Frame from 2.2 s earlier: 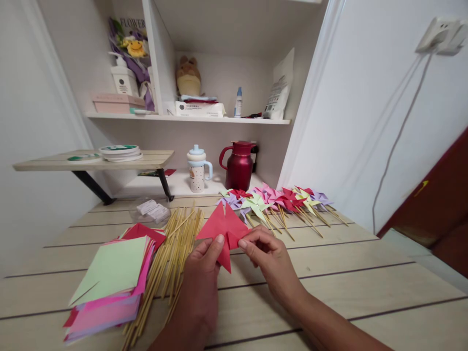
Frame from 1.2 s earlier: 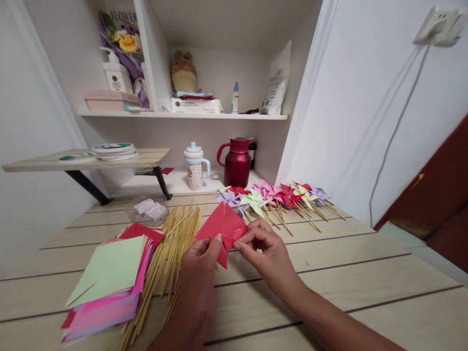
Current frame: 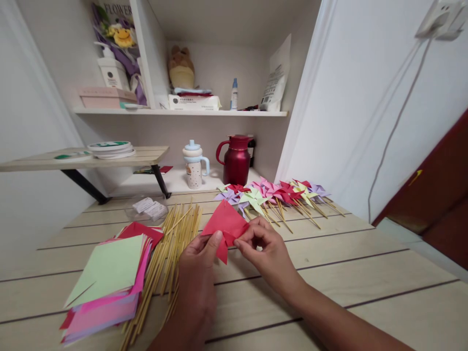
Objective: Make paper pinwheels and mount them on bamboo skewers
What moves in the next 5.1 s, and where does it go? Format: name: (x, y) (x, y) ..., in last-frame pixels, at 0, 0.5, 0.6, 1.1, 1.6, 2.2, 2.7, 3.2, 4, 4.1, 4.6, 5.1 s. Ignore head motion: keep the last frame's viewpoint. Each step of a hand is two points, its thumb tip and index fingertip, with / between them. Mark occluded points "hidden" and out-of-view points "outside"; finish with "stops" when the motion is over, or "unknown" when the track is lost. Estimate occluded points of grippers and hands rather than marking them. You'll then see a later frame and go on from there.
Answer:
red paper pinwheel: (224, 228) (221, 228) (222, 229) (229, 234) (236, 227) (232, 229) (236, 228) (229, 231) (242, 241) (242, 240) (254, 223) (240, 236)
left hand: (222, 232)/(222, 233) (217, 230)/(219, 232) (218, 231)/(221, 233) (222, 234)/(226, 239) (232, 236)/(238, 237) (227, 235)/(228, 237) (235, 237)/(233, 239) (233, 235)/(233, 242) (238, 244)/(242, 249) (238, 244)/(241, 248) (225, 229)/(212, 213) (240, 236)/(237, 232)
right hand: (237, 240)/(245, 250) (237, 238)/(240, 235) (235, 242)/(237, 234) (234, 243)/(237, 244) (240, 237)/(251, 230) (238, 240)/(243, 241) (241, 237)/(251, 222) (236, 243)/(245, 214) (244, 245)/(246, 248) (242, 246)/(244, 247) (253, 224)/(249, 220) (241, 236)/(236, 229)

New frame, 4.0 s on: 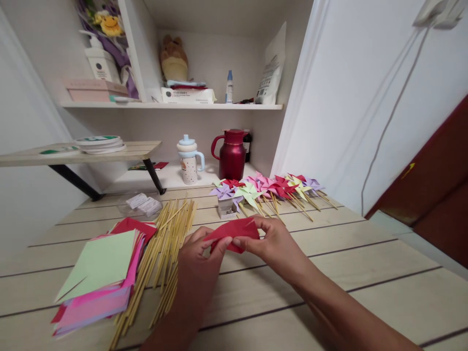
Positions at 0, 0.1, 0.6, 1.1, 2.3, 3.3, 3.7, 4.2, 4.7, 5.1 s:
red paper pinwheel: (233, 234) (232, 233) (244, 216) (231, 229) (202, 221) (214, 223) (217, 223) (218, 222) (219, 224) (221, 229)
left hand: (228, 237)/(233, 242) (228, 237)/(232, 241) (215, 222)/(204, 208) (230, 229)/(228, 226) (200, 219)/(203, 223) (212, 223)/(217, 222) (215, 222)/(219, 219) (218, 225)/(220, 224) (218, 224)/(220, 229) (218, 228)/(219, 229)
right hand: (234, 238)/(236, 241) (233, 239)/(234, 240) (243, 217)/(240, 214) (230, 229)/(227, 222) (238, 220)/(238, 212) (228, 234)/(227, 236) (229, 231)/(232, 238) (228, 231)/(234, 241) (227, 233)/(231, 241) (241, 223)/(248, 191)

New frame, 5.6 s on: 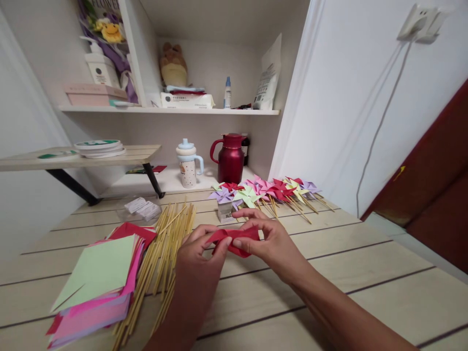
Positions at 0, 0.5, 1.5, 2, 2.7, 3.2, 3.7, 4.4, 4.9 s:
red paper pinwheel: (233, 239) (238, 227) (231, 227) (228, 230) (205, 228) (213, 229) (218, 231) stops
left hand: (228, 237)/(231, 241) (208, 219)/(200, 211) (231, 232)/(229, 220) (226, 230)/(224, 229) (200, 226)/(202, 220) (212, 229)/(214, 233) (217, 230)/(219, 228) (219, 231)/(219, 228) unknown
right hand: (233, 241)/(237, 241) (239, 228)/(239, 225) (233, 228)/(234, 225) (231, 232)/(231, 233) (241, 237)/(219, 234) (230, 240)/(224, 240) (229, 235)/(233, 242) stops

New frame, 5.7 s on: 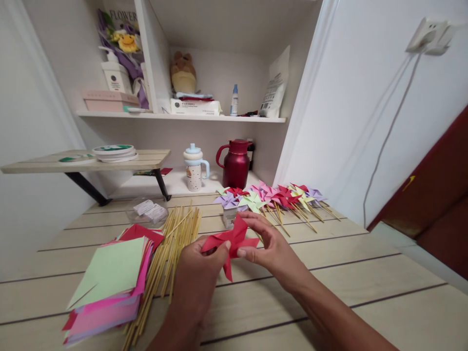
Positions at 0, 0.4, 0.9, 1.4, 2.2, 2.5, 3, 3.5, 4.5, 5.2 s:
red paper pinwheel: (231, 243) (227, 239) (232, 240) (234, 243) (241, 232) (235, 237) (238, 238) (235, 238) (237, 240) (241, 237)
left hand: (229, 241)/(229, 243) (226, 236)/(226, 239) (231, 238)/(230, 236) (234, 241)/(232, 239) (234, 232)/(235, 231) (245, 242)/(242, 241) (243, 241)/(239, 247) (236, 241)/(232, 251) (238, 243)/(237, 250) (241, 241)/(238, 236)
right hand: (237, 252)/(236, 223) (234, 257)/(242, 224) (235, 248)/(236, 237) (238, 243)/(246, 249) (246, 233)/(244, 229) (240, 240)/(242, 239) (242, 239)/(241, 234) (245, 237)/(247, 241) (240, 240)/(239, 241) (243, 237)/(241, 234)

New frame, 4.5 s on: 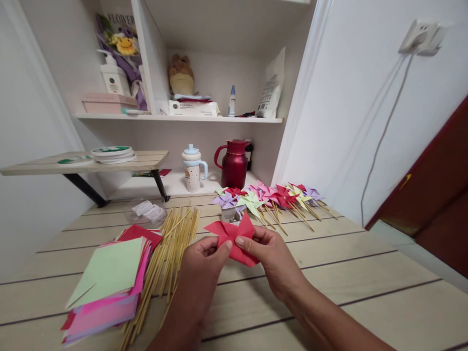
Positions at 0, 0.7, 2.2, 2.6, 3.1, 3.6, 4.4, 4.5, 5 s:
red paper pinwheel: (233, 239) (238, 235) (219, 236) (132, 213) (204, 209) (198, 216) (190, 218) (188, 219) (187, 220)
small clear box of tacks: (229, 215) (229, 215) (229, 215) (229, 215) (231, 215) (233, 214) (221, 222) stops
left hand: (235, 241)/(233, 249) (237, 240)/(235, 234) (219, 237)/(218, 237) (140, 219)/(135, 219) (205, 214)/(200, 210) (200, 219)/(196, 219) (190, 220)/(190, 220) (188, 220)/(188, 222) (187, 222)/(187, 224)
right hand: (236, 239)/(235, 240) (240, 235)/(238, 233) (255, 218)/(247, 214) (266, 211)/(260, 209) (275, 204)/(269, 208) (247, 224)/(241, 220) (222, 219)/(222, 221) (225, 215)/(226, 217) (223, 221)/(224, 225)

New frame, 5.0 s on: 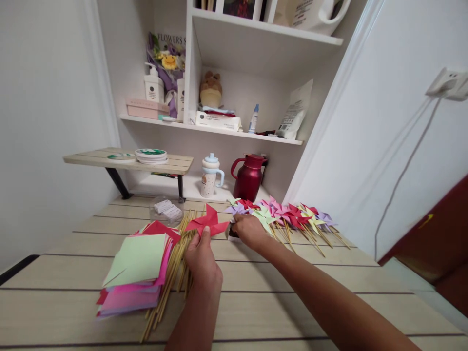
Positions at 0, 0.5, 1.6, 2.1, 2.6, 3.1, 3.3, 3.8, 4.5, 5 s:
red paper pinwheel: (208, 224) (208, 224) (231, 235) (227, 232) (225, 232) (225, 233) (226, 233) stops
small metal tack: hidden hidden (250, 284) (250, 284) (250, 284) (250, 284) (248, 284) (264, 299) (261, 295) (260, 290)
left hand: (209, 226)/(207, 228) (209, 227)/(207, 227) (232, 235)/(228, 236) (228, 234)/(227, 235) (226, 235)/(224, 235) (226, 236)/(225, 235) (226, 237)/(225, 235) (227, 239)/(226, 235) stops
right hand: (237, 230)/(237, 234) (240, 228)/(236, 231) (249, 283)/(250, 291) (254, 283)/(250, 283) (253, 282)/(250, 288) (251, 286)/(248, 279) (248, 285)/(247, 285) (266, 303)/(264, 300) (261, 298)/(261, 291) (260, 290)/(259, 290)

